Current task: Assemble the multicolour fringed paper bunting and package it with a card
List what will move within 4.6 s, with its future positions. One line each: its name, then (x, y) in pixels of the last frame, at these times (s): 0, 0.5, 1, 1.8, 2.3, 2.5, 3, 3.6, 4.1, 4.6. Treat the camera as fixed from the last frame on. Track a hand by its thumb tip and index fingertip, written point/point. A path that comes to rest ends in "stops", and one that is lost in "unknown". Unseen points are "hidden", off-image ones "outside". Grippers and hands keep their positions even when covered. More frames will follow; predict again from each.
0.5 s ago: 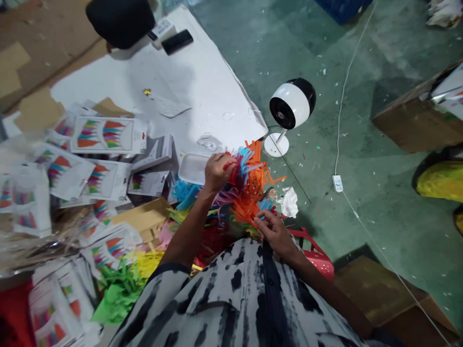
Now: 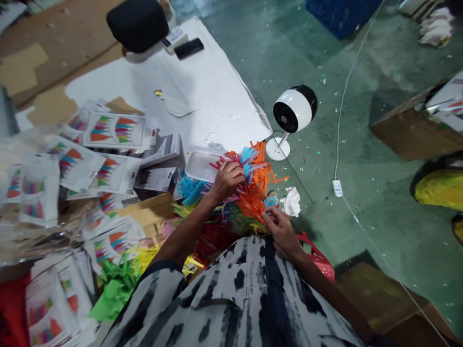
light blue paper tassel: (248, 159) (242, 156) (252, 172) (253, 190) (259, 188) (259, 190) (256, 200) stops
orange paper tassel: (252, 202) (256, 194) (256, 190) hidden hidden hidden hidden hidden hidden hidden
bunting string with tassels: (251, 225) (252, 219) (254, 214) (262, 212) (262, 211) (262, 211) (259, 214) stops
left hand: (242, 178)/(245, 182) (249, 178)/(250, 181) (260, 173)/(259, 173) (264, 190)/(266, 186) (263, 183)/(260, 182) (265, 182)/(260, 184) (265, 184)/(264, 184) (262, 182)/(259, 181) (262, 183)/(256, 185) (261, 181)/(256, 185)
right hand: (262, 214)/(264, 219) (266, 204)/(266, 208) (270, 207)/(265, 204) (271, 189)/(269, 191) (264, 191)/(263, 193) (264, 190)/(263, 192) (263, 195)/(259, 195) (261, 194)/(257, 194) stops

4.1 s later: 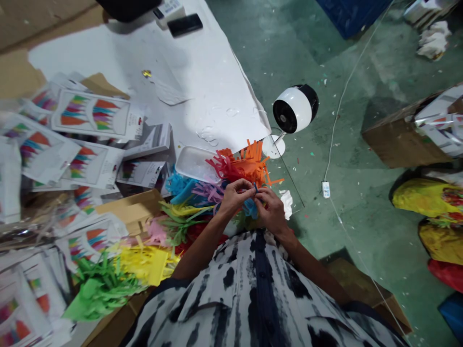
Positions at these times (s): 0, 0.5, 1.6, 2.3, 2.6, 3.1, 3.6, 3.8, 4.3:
light blue paper tassel: (250, 207) (248, 206) (248, 204) (243, 199) (246, 199) (246, 203) (244, 208) (245, 211) (248, 211)
left hand: (257, 189)/(252, 190) (257, 187)/(251, 189) (249, 191)/(246, 189) (249, 190)/(248, 190) (252, 193)/(251, 193) (253, 198)/(257, 190) (253, 192)/(253, 194) (251, 191)/(251, 191) (261, 205)/(257, 196)

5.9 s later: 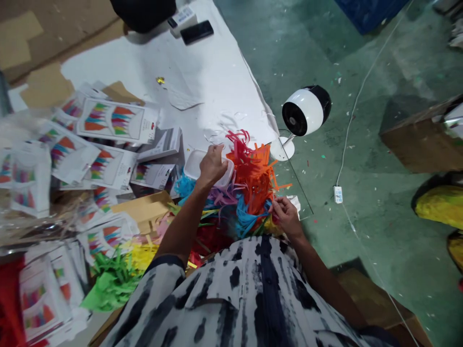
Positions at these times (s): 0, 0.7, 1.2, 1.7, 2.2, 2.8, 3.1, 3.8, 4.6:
red paper tassel: (238, 149) (241, 148) (260, 195) (256, 208) (255, 208) (252, 207) (252, 208) (254, 207) (254, 203)
bunting string with tassels: (264, 226) (265, 219) (260, 219) (257, 227) (256, 227) (255, 226) (254, 226) (256, 226) (262, 224)
left hand: (226, 159)/(227, 147) (236, 140)/(234, 141) (270, 187)/(265, 188) (264, 193)/(262, 194) (262, 193)/(259, 196) (257, 186)/(250, 197) (257, 187)/(250, 198) (262, 201)/(259, 199) (262, 212)/(263, 208)
right hand: (272, 201)/(273, 204) (270, 200)/(270, 204) (266, 199)/(266, 202) (266, 206)/(265, 208) (264, 203)/(265, 206) (260, 204)/(260, 208) (259, 203)/(260, 208) (261, 203)/(262, 206) (269, 200)/(270, 201)

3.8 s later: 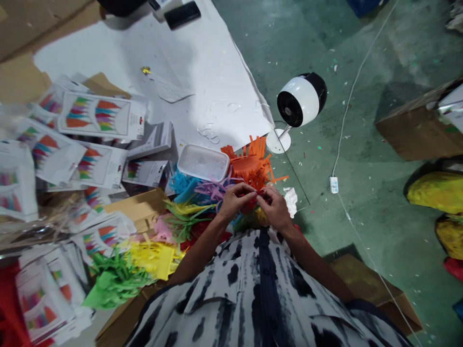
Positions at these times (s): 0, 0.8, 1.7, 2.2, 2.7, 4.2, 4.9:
pink-purple paper tassel: (212, 191) (212, 191) (217, 193) (241, 195) (240, 206) (245, 200) (243, 196)
left hand: (258, 194)/(255, 193) (258, 205)/(259, 201) (233, 199)/(234, 202) (244, 189)/(242, 189) (247, 182)/(252, 181) (249, 184)/(249, 185) (248, 184)/(248, 186)
right hand: (257, 196)/(259, 199) (265, 193)/(266, 194) (258, 198)/(260, 202) (250, 203)/(250, 204) (250, 208)/(252, 210) (253, 201)/(250, 202) (251, 202)/(250, 205)

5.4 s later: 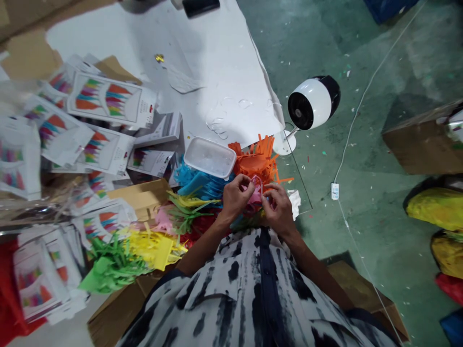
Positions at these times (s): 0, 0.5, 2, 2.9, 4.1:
pink-purple paper tassel: (255, 194) (257, 194) (237, 196) hidden (239, 182)
yellow paper tassel: hidden hidden (184, 202) (242, 196) (246, 191)
left hand: (253, 184)/(251, 186) (255, 189)/(255, 189) (206, 205)/(211, 201) (248, 186)/(246, 186) (250, 192)/(251, 190)
right hand: (263, 197)/(261, 200) (260, 196)/(261, 201) (258, 198)/(260, 200) (249, 203)/(250, 204) (253, 195)/(256, 200)

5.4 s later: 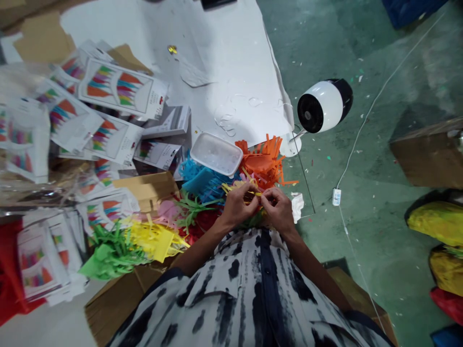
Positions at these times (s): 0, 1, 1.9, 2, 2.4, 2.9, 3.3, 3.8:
pink-purple paper tassel: (246, 179) (246, 179) (246, 179) (246, 179) (246, 179) (243, 186) (245, 187) (253, 186)
yellow paper tassel: (248, 191) (247, 190) (247, 191) (247, 191) (241, 190) (237, 193) (238, 191) (235, 184)
green paper tassel: (190, 208) (190, 208) (190, 208) (190, 208) (190, 208) (190, 208) (181, 204) (240, 211)
bunting string with tassels: (255, 220) (255, 220) (254, 219) (254, 220) (257, 220) (247, 219) (248, 216) (247, 225)
left hand: (259, 197)/(260, 194) (259, 197)/(260, 193) (265, 197)/(262, 194) (264, 196)/(262, 195) (259, 195)/(261, 194) (227, 207)/(230, 200) (205, 210)/(208, 212) (250, 199)/(247, 196)
right hand: (261, 196)/(262, 201) (262, 196)/(263, 202) (263, 197)/(264, 201) (263, 198)/(263, 201) (260, 200)/(260, 198) (266, 196)/(268, 198) (263, 198)/(264, 199) (247, 210)/(247, 211)

